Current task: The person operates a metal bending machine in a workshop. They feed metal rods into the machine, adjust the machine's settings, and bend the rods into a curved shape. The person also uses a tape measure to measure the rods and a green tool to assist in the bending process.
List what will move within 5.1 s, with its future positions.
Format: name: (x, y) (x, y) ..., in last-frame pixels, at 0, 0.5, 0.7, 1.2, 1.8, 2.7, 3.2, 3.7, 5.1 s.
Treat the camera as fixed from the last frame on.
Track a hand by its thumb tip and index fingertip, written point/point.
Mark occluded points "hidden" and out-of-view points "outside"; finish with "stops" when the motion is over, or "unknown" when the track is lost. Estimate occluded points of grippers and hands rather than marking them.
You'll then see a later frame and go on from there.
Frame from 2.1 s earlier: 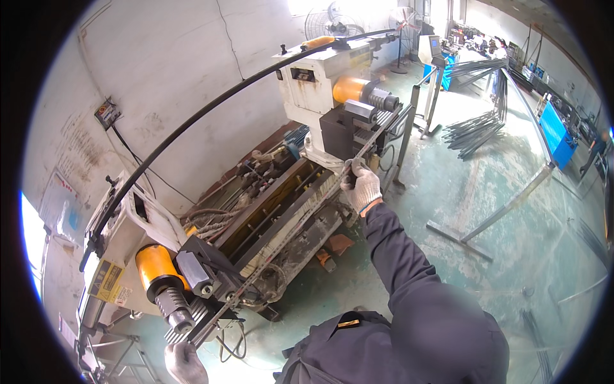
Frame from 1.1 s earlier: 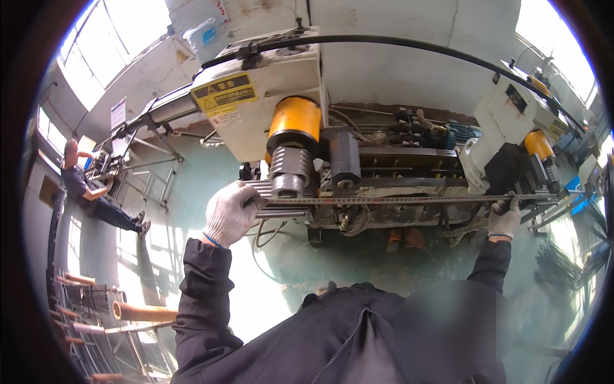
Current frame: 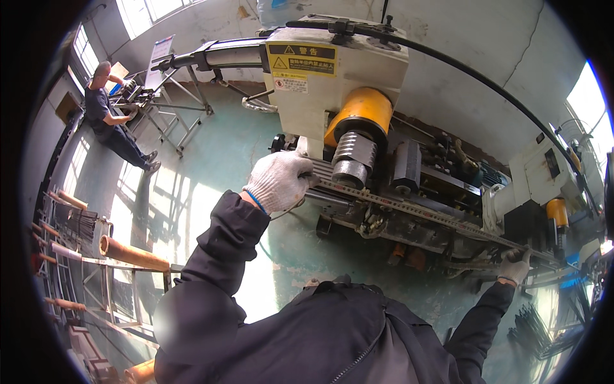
green tape measure: (422, 213) (422, 212) (422, 223) (366, 215) (292, 151) hidden hidden hidden hidden
left hand: (316, 180)/(306, 175) (316, 180)/(307, 176) (313, 188)/(306, 183) (329, 226)/(322, 212) (305, 159)/(301, 141) (331, 26)/(329, 30) (197, 81)/(193, 75) (165, 155)/(168, 158) (192, 91)/(192, 93)
right hand: (532, 249)/(527, 247) (531, 249)/(526, 246) (534, 251)/(529, 250) (403, 240)/(400, 234) (356, 191)/(360, 187) (358, 24)/(365, 29) (423, 51)/(429, 50) (288, 47)/(294, 36) (174, 61)/(182, 62)

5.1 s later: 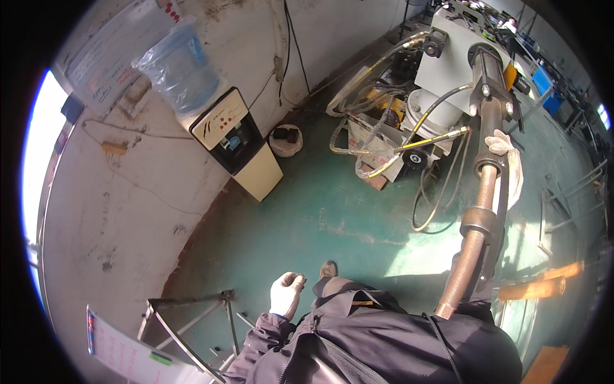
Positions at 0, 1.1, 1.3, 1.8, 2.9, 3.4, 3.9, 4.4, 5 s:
open-end steel wrench: (455, 17) (455, 17) (455, 17) (449, 18) (402, 119) (406, 118) stops
left hand: (302, 278)/(304, 280) (303, 131)/(302, 135) (311, 122)/(310, 126) (315, 106)/(319, 105) (299, 122)/(296, 128) (291, 124)/(288, 129) (291, 123)/(288, 128) (294, 125)/(290, 130) (298, 125)/(294, 130)
right hand: (510, 157)/(493, 153) (433, 78)/(439, 77) (434, 22)/(441, 20) (444, 20)/(451, 27) (406, 122)/(409, 127) (412, 115)/(416, 119) stops

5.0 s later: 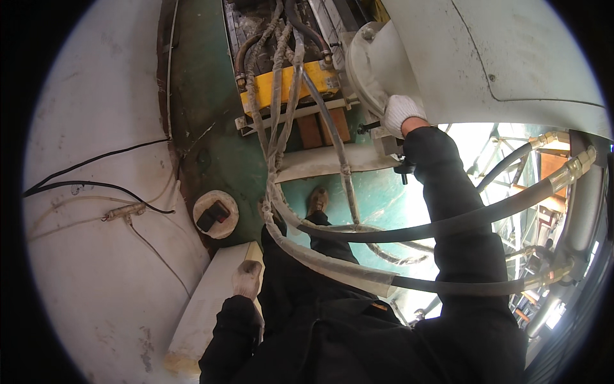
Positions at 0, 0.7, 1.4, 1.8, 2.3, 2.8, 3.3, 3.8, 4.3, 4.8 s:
open-end steel wrench: (378, 124) (375, 122) (369, 160) (382, 142) (374, 144) (374, 159) (377, 142) (375, 140) (363, 155) (379, 145)
left hand: (257, 265)/(256, 266) (260, 264)/(260, 265) (256, 262)/(256, 263) (267, 257)/(266, 256) (264, 269)/(263, 268) (263, 264)/(261, 267) (267, 263)/(266, 262) (265, 264)/(264, 263) (261, 267)/(261, 267) (266, 260)/(267, 254)
right hand: (387, 114)/(389, 111) (381, 107)/(383, 104) (374, 186)/(377, 188) (395, 148)/(399, 153) (386, 157)/(392, 162) (380, 182)/(383, 185) (389, 148)/(396, 151) (386, 146)/(392, 150) (364, 181)/(369, 183) (393, 155)/(396, 159)

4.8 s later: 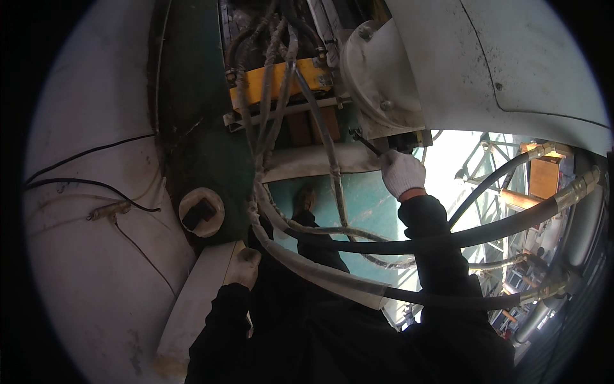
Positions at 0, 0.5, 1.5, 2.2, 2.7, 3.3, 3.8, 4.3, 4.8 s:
open-end steel wrench: (371, 147) (365, 149) (368, 144) (365, 151) (373, 159) (369, 140) (356, 157) (374, 153) (370, 144)
right hand: (385, 158)/(388, 161) (375, 164)/(381, 168) (378, 150)/(384, 154) (373, 168)/(380, 172) (382, 179)/(384, 182) (383, 147)/(388, 149) (355, 182)/(362, 186) (388, 166)/(392, 168) (382, 155)/(386, 155)

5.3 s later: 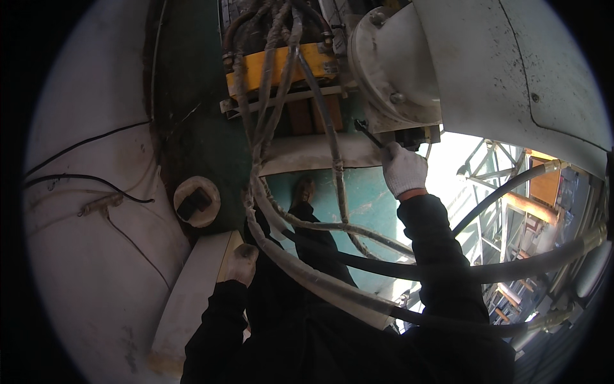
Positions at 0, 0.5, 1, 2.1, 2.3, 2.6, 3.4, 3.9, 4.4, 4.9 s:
open-end steel wrench: (374, 139) (362, 152) (376, 142) (361, 150) (379, 148) (378, 139) (370, 143) (376, 154) (376, 138) (374, 136)
right hand: (384, 152)/(392, 156) (360, 179)/(366, 181) (392, 153)/(398, 158) (362, 176)/(368, 178) (388, 173)/(392, 176) (393, 154)/(396, 156) (380, 164)/(385, 170) (377, 180)/(380, 184) (393, 152)/(394, 151) (386, 148)/(390, 150)

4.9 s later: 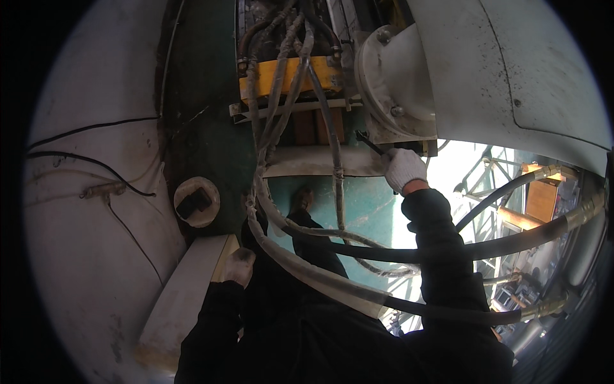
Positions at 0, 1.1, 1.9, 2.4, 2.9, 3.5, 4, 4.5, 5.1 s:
open-end steel wrench: (374, 147) (379, 153) (376, 146) (372, 151) (363, 160) (374, 160) (375, 145) (371, 151) (358, 161)
left hand: (248, 257)/(248, 258) (253, 246)/(255, 244) (245, 257)/(246, 256) (248, 255)/(248, 256) (252, 250)/(253, 251) (258, 244)/(258, 244) (248, 255)/(246, 257) (249, 248)/(250, 250) (249, 259)/(247, 261)
right hand: (385, 158)/(389, 160) (389, 176)/(391, 171) (387, 156)/(389, 157) (383, 166)/(387, 169) (360, 182)/(365, 183) (389, 174)/(393, 178) (389, 154)/(393, 157) (382, 170)/(386, 172) (354, 185)/(359, 188)

